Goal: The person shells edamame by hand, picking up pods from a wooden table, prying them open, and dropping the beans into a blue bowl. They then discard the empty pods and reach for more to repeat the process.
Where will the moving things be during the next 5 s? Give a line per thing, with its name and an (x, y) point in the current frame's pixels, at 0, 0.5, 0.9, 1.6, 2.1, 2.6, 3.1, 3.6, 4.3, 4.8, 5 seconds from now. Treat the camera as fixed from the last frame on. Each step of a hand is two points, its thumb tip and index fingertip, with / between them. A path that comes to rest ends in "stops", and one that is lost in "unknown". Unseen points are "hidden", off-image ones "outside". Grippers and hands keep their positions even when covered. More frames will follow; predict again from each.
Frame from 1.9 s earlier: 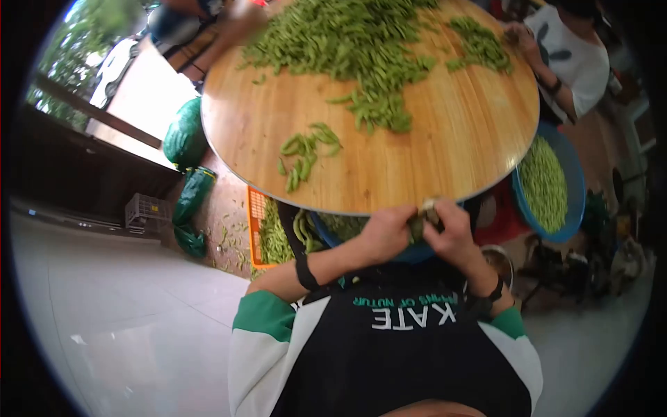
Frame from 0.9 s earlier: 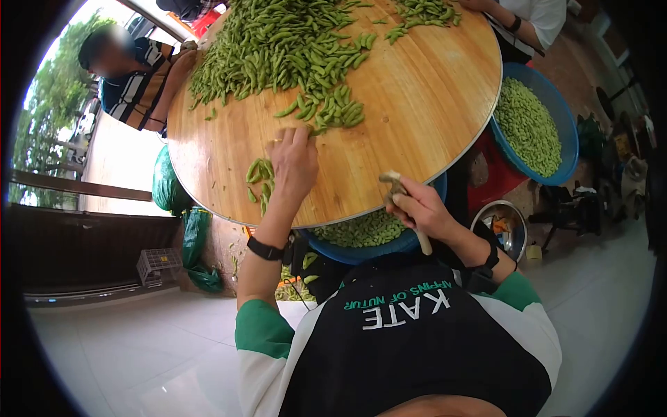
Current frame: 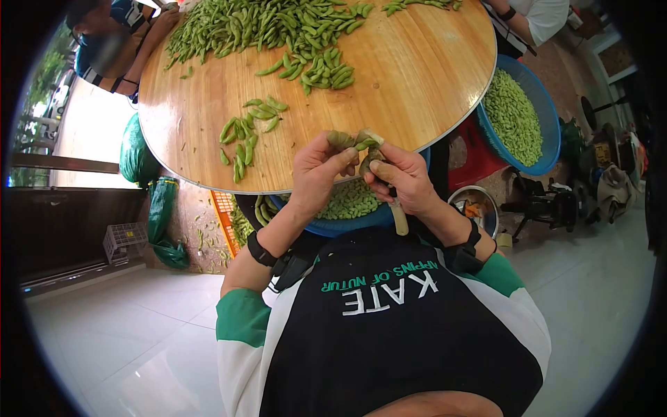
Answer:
small knife with pale blade: (397, 210) (408, 210) (406, 216) (416, 210) (423, 208) (427, 210) (425, 211) (421, 208) (415, 186) stops
green edamame pod: (364, 145) (368, 150) (370, 147) (381, 146) (381, 153) (378, 158) (370, 151) (375, 156) (306, 112) hidden hidden
left hand: (350, 150)/(353, 144) (363, 154)/(362, 153) (363, 162)/(353, 161) (376, 153)/(369, 160) (369, 163)/(377, 156) (365, 160)/(380, 160) (362, 152)/(373, 155) (369, 172)/(369, 157) (299, 117)/(297, 108) (263, 72)/(264, 64) (268, 81)/(265, 77)
right hand: (377, 165)/(359, 146) (385, 159)/(367, 146) (388, 160)/(368, 151) (390, 166)/(375, 155) (394, 165)/(380, 154) (393, 173)/(380, 149) (385, 171)/(374, 163) (386, 164)/(374, 157) (389, 140)/(381, 122) (400, 114)/(399, 100) (397, 117)/(395, 109)

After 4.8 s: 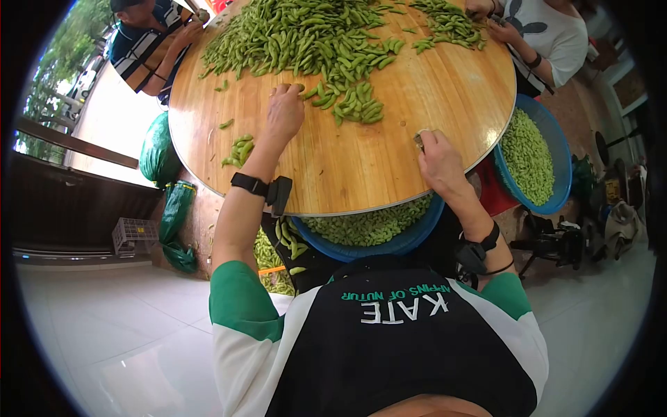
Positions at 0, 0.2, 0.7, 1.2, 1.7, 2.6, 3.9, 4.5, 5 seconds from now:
small knife with pale blade: (431, 224) (431, 226) (432, 229) (417, 240) (420, 241) (422, 239) (410, 186) (390, 224) (413, 235)
green edamame pod: (307, 95) (304, 103) (367, 168) (385, 180) (391, 183) (395, 178) (388, 202) (335, 145) (246, 121)
left hand: (299, 98)/(300, 91) (302, 108)/(300, 103) (356, 174)/(357, 169) (376, 187)/(381, 180) (375, 183)/(380, 176) (385, 188)/(385, 190) (381, 205)/(380, 199) (328, 150)/(329, 147) (307, 108)/(304, 101)
right hand: (423, 152)/(423, 140) (420, 156)/(419, 148) (394, 193)/(385, 177) (403, 196)/(383, 183) (408, 191)/(388, 180) (399, 194)/(393, 189) (399, 182)/(403, 173) (387, 229)/(382, 219) (382, 210)/(378, 207)

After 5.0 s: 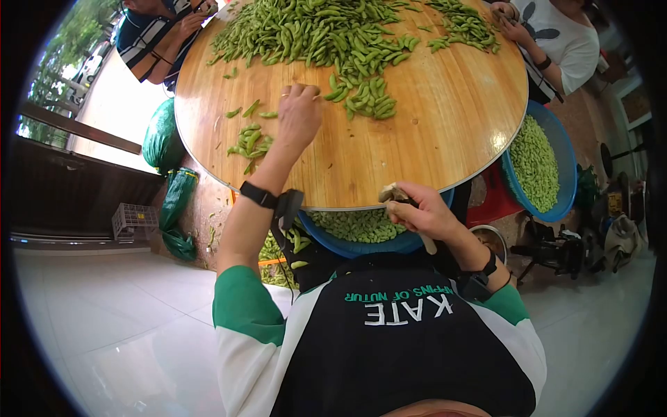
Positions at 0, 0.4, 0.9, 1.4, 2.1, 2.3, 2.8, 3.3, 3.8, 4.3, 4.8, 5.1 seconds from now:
small knife with pale blade: (422, 236) (420, 227) (420, 236) (421, 238) (428, 244) (427, 244) (433, 199) (433, 234) (440, 239) (432, 231) (429, 221) (420, 224)
green edamame pod: (318, 97) (339, 121) (392, 172) (396, 179) (405, 181) (400, 182) (405, 190) (409, 198) (397, 209) (337, 150) hidden hidden
green edamame pod: hidden hidden hidden hidden hidden hidden hidden hidden hidden hidden (334, 90) (376, 137)
left hand: (319, 99)/(316, 93) (339, 123)/(335, 122) (386, 177)/(383, 166) (390, 185)/(390, 183) (396, 188)/(393, 179) (396, 190)/(391, 186) (399, 196)/(399, 198) (401, 210)/(403, 199) (398, 220)/(398, 216) (329, 161)/(330, 150) (321, 89)/(326, 80) (365, 148)/(360, 142)
right hand: (392, 208)/(388, 205) (404, 186)/(390, 174) (404, 191)/(390, 175) (407, 197)/(392, 181) (419, 193)/(403, 177) (418, 196)/(401, 177) (413, 192)/(411, 180) (415, 196)/(412, 188) (419, 206)/(417, 198) (421, 184)/(412, 184) (424, 176)/(415, 163) (408, 176)/(394, 161)

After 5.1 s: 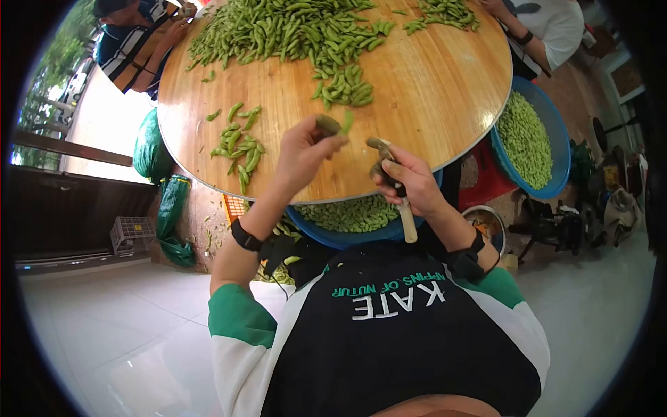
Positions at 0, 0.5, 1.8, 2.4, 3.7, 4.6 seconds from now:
small knife with pale blade: (404, 210) (402, 220) (406, 225) (421, 229) (421, 190) (416, 189)
green edamame pod: (346, 124) (369, 154) (390, 156) (387, 160) (277, 156) (277, 156)
left hand: (341, 137)/(336, 131) (360, 168)/(360, 161) (375, 171)/(369, 168) (382, 163)/(386, 164) (477, 382)/(545, 375) (460, 329)/(574, 278)
right hand: (388, 161)/(372, 147) (385, 174)/(367, 161) (396, 176)/(382, 169) (393, 186)/(385, 173) (417, 144)/(413, 127) (416, 144)/(412, 128)

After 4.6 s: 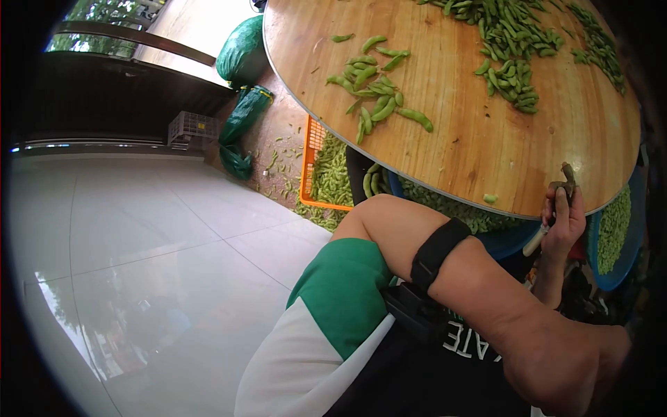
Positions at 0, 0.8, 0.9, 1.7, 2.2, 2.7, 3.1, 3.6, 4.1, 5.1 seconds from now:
small knife with pale blade: (540, 234) (546, 239) (546, 240) (532, 253) (536, 263) (526, 263) (544, 223) (512, 236) (531, 230) (535, 222)
pile of empty edamame pods: (371, 90) (371, 90) (371, 90) (371, 90) (371, 90) (371, 90) (371, 90) (363, 75) (343, 80) hidden
green edamame pod: hidden (485, 68) (483, 67) (538, 174) (540, 189) (537, 181) (530, 200) hidden hidden hidden
right hand: (563, 191)/(565, 170) (560, 193)/(562, 169) (561, 194)/(564, 169) (544, 202)/(535, 182) (547, 212)/(536, 189) (542, 204)/(533, 175) (533, 206)/(547, 190) (501, 231)/(508, 220) (493, 211)/(497, 196) (522, 218)/(523, 193)

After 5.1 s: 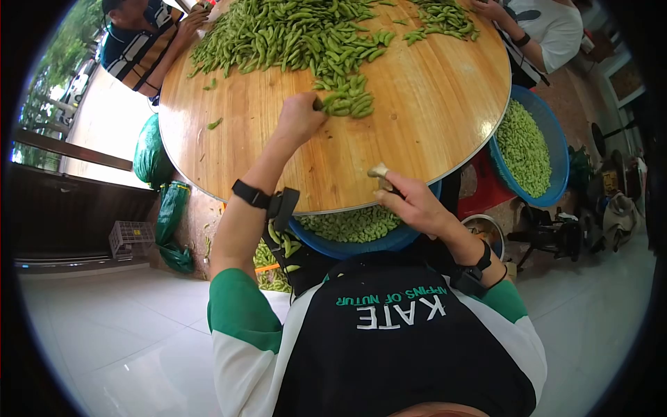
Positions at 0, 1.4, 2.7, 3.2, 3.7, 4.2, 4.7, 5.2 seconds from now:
small knife with pale blade: (398, 194) (396, 233) (380, 216) (393, 212) (401, 227) (396, 229) (405, 236) (402, 230)
green edamame pod: (326, 101) (365, 169) (284, 218) hidden hidden hidden hidden hidden
green edamame pod: hidden (308, 148) (308, 148) (315, 138) (365, 174) (361, 175) (377, 182) (371, 181)
left hand: (323, 114)/(317, 108) (356, 179)/(354, 174) (270, 227)/(271, 225) (318, 140)/(307, 139) (356, 177)/(356, 178) (354, 179)/(355, 177) (366, 182)/(371, 179) (366, 181)/(364, 185)
right hand: (382, 197)/(375, 179) (382, 176)/(364, 171) (373, 216)/(367, 208) (376, 215)/(374, 206) (383, 180)/(367, 175) (374, 190)/(361, 185) (393, 193)/(375, 184) (380, 200)/(371, 176)

